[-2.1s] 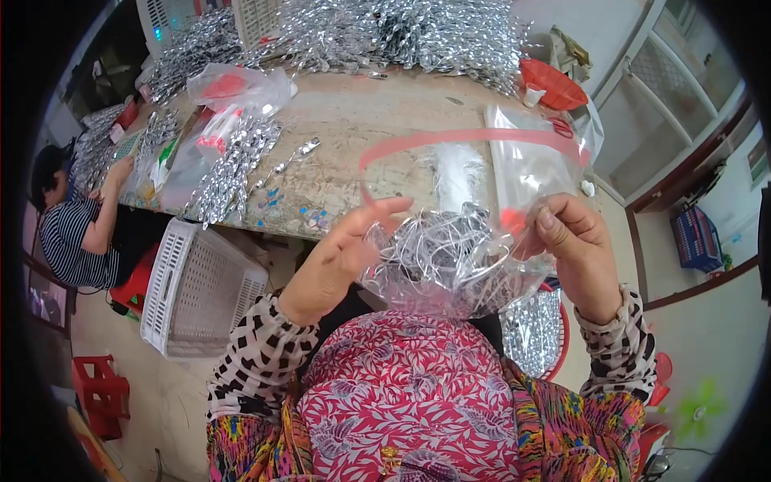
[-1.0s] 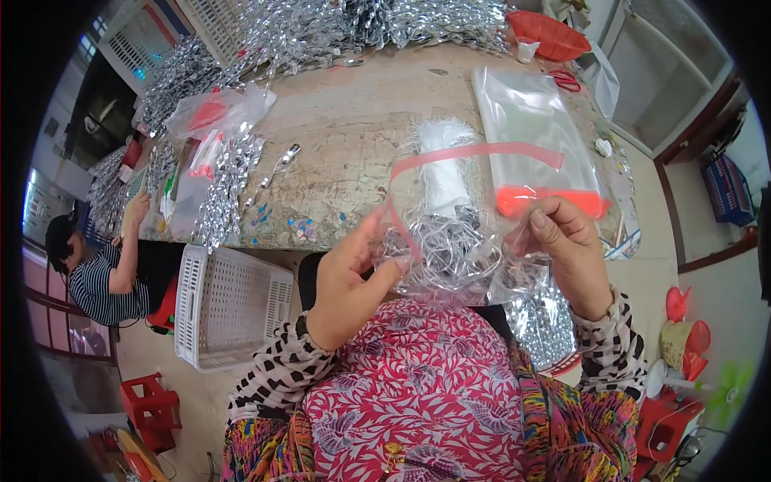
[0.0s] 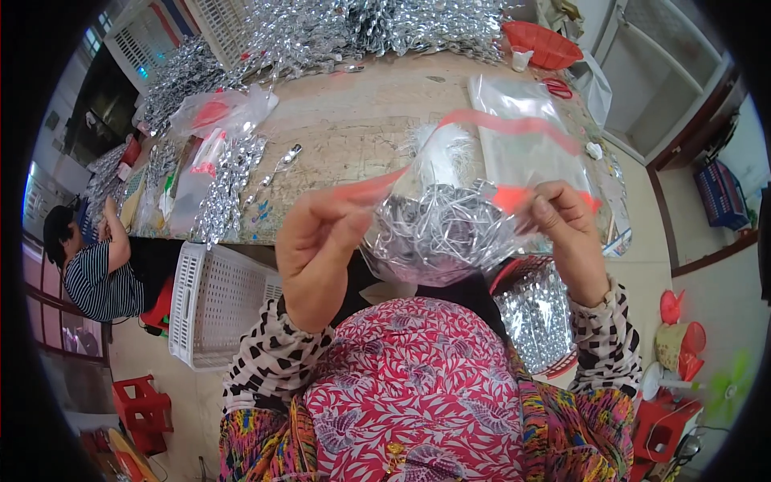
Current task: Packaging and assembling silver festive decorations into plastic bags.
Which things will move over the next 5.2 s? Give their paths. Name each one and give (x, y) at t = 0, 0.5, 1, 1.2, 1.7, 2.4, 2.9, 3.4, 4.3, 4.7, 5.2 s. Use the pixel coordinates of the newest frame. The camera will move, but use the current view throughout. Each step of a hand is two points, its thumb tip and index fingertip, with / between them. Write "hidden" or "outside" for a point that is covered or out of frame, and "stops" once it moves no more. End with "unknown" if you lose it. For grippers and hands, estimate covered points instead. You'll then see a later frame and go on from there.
clear plastic bag of silver ornaments: (441, 231) (451, 239) (447, 215) (452, 210) (463, 202) (450, 204) (451, 213) (434, 221) (403, 250) (399, 250) (458, 223)
red peel-off seal strip: (455, 118) (461, 144) (459, 123) (465, 124) (473, 117) (474, 118) (465, 126) (447, 127) (387, 175) (435, 154) (495, 131)
left hand: (360, 216)/(365, 217) (383, 208)/(385, 208) (373, 175)/(374, 178) (388, 169)/(389, 175) (417, 163)/(431, 151) (397, 157)/(409, 158) (384, 146)/(400, 158) (370, 150)/(387, 149) (377, 185)/(394, 169) (387, 190)/(392, 177) (415, 168)/(430, 163)
right hand: (540, 199)/(532, 208) (527, 213)/(521, 214) (536, 191)/(533, 193) (518, 188)/(516, 182) (503, 171)/(495, 164) (520, 168)/(504, 178) (529, 159)/(515, 165) (519, 165)/(503, 171) (412, 183)/(395, 171) (405, 194)/(393, 179) (526, 110)/(525, 93)

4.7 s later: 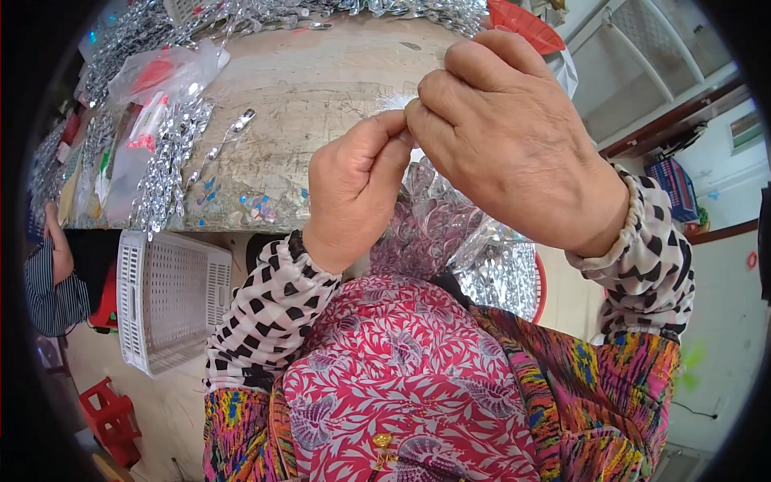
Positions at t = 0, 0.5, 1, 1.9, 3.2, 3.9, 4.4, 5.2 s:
clear plastic bag of silver ornaments: (424, 223) (495, 187) (505, 181) (538, 179) (501, 164) (490, 175) (509, 181) (519, 163)
red peel-off seal strip: (475, 94) (542, 82) hidden hidden hidden hidden hidden hidden
left hand: (403, 136)/(409, 119) (445, 109)/(459, 106) (452, 111)/(459, 107) (491, 94)/(494, 92) (442, 111)/(442, 90) (379, 120)/(401, 115) (392, 137)/(408, 153) (420, 112)/(429, 123)
right hand: (443, 141)/(429, 116) (582, 67)/(582, 49) (547, 316)/(545, 307) (567, 150)/(556, 143) (552, 123)/(531, 101) (569, 146)/(547, 124) (594, 183)/(576, 182) (587, 161)/(575, 160)

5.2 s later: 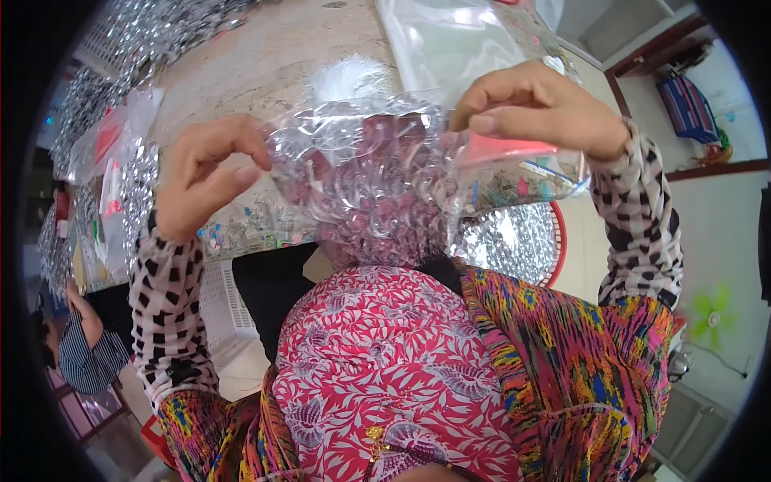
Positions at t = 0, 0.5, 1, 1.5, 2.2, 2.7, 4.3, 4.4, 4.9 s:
clear plastic bag of silver ornaments: (376, 178) (346, 210) (344, 239) (333, 234) (359, 215) (408, 200) (613, 233) (613, 221) (593, 190)
left hand: (249, 161)/(259, 172) (237, 196)/(264, 174) (235, 214)/(262, 213) (230, 206)/(258, 193) (273, 216)/(311, 194) (364, 161)/(390, 156) (519, 204)/(519, 201) (512, 221)/(516, 212) (513, 201)/(510, 197)
right hand: (493, 138)/(475, 141) (416, 135)/(402, 123) (424, 183)/(404, 174) (406, 190)/(386, 173) (291, 249)/(303, 146) (436, 184)/(490, 84) (621, 236)/(635, 226) (619, 225)/(630, 217) (567, 204)/(577, 193)

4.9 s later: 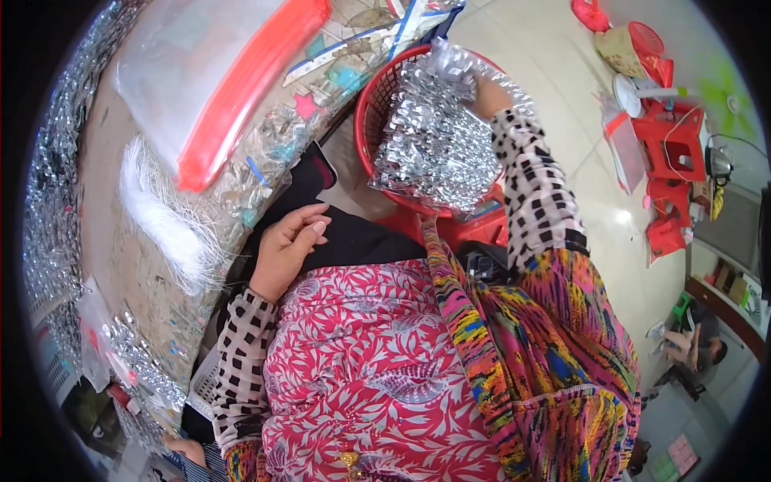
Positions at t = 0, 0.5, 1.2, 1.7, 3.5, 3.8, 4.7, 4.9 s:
clear plastic bag of silver ornaments: (464, 78) (448, 98) (445, 102) (458, 105) (441, 178) stops
left hand: (320, 226)/(325, 208) (309, 201)/(316, 187) (350, 117)/(352, 114) (370, 122)/(373, 116) (420, 420)/(422, 401) outside outside outside
right hand: (467, 90)/(473, 64) (467, 58)/(480, 48) (440, 49)/(454, 42) (465, 52)/(484, 43) (423, 225)/(421, 216) (455, 267)/(458, 259) unknown

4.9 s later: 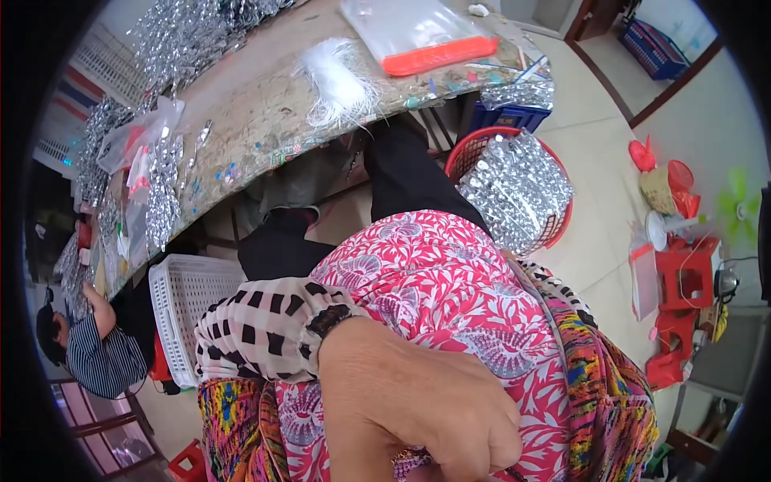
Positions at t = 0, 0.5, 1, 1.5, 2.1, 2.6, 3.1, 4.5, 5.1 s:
left hand: outside/(412, 463) (334, 366)/(382, 368) (311, 303)/(357, 302) (211, 323)/(243, 309) (128, 98)/(149, 93) (105, 91)/(119, 86) (79, 126)/(88, 120) (114, 197)/(117, 209) (128, 184)/(134, 192)

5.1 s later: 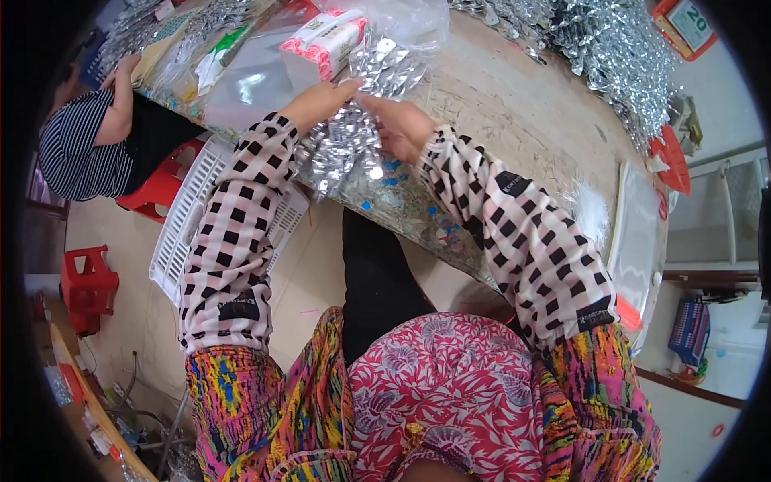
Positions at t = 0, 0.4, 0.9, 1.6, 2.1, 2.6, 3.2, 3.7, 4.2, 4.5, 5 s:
bunch of twisted silver ornaments: (359, 114) (411, 154) (555, 123) (571, 105) (572, 105) (547, 234) (524, 255) (521, 260) (514, 271) (513, 272) (519, 277)
left hand: (360, 87)/(345, 98) (418, 124)/(418, 146) (654, 216)/(648, 181) (650, 238)/(646, 182) (667, 234)/(656, 194) (628, 283)/(604, 288) (582, 290)/(563, 298) (581, 298)/(564, 300) (564, 295)/(564, 289) (561, 298)/(562, 294) (570, 303)/(570, 300)
right hand: (363, 98)/(360, 108) (428, 152)/(416, 157) (607, 202)/(633, 160) (603, 224)/(625, 165) (607, 236)/(625, 187) (589, 316)/(577, 302) (564, 319)/(553, 317) (565, 319)/(552, 320) (557, 327)/(541, 323) (558, 326)/(540, 326) (573, 327)/(556, 328)

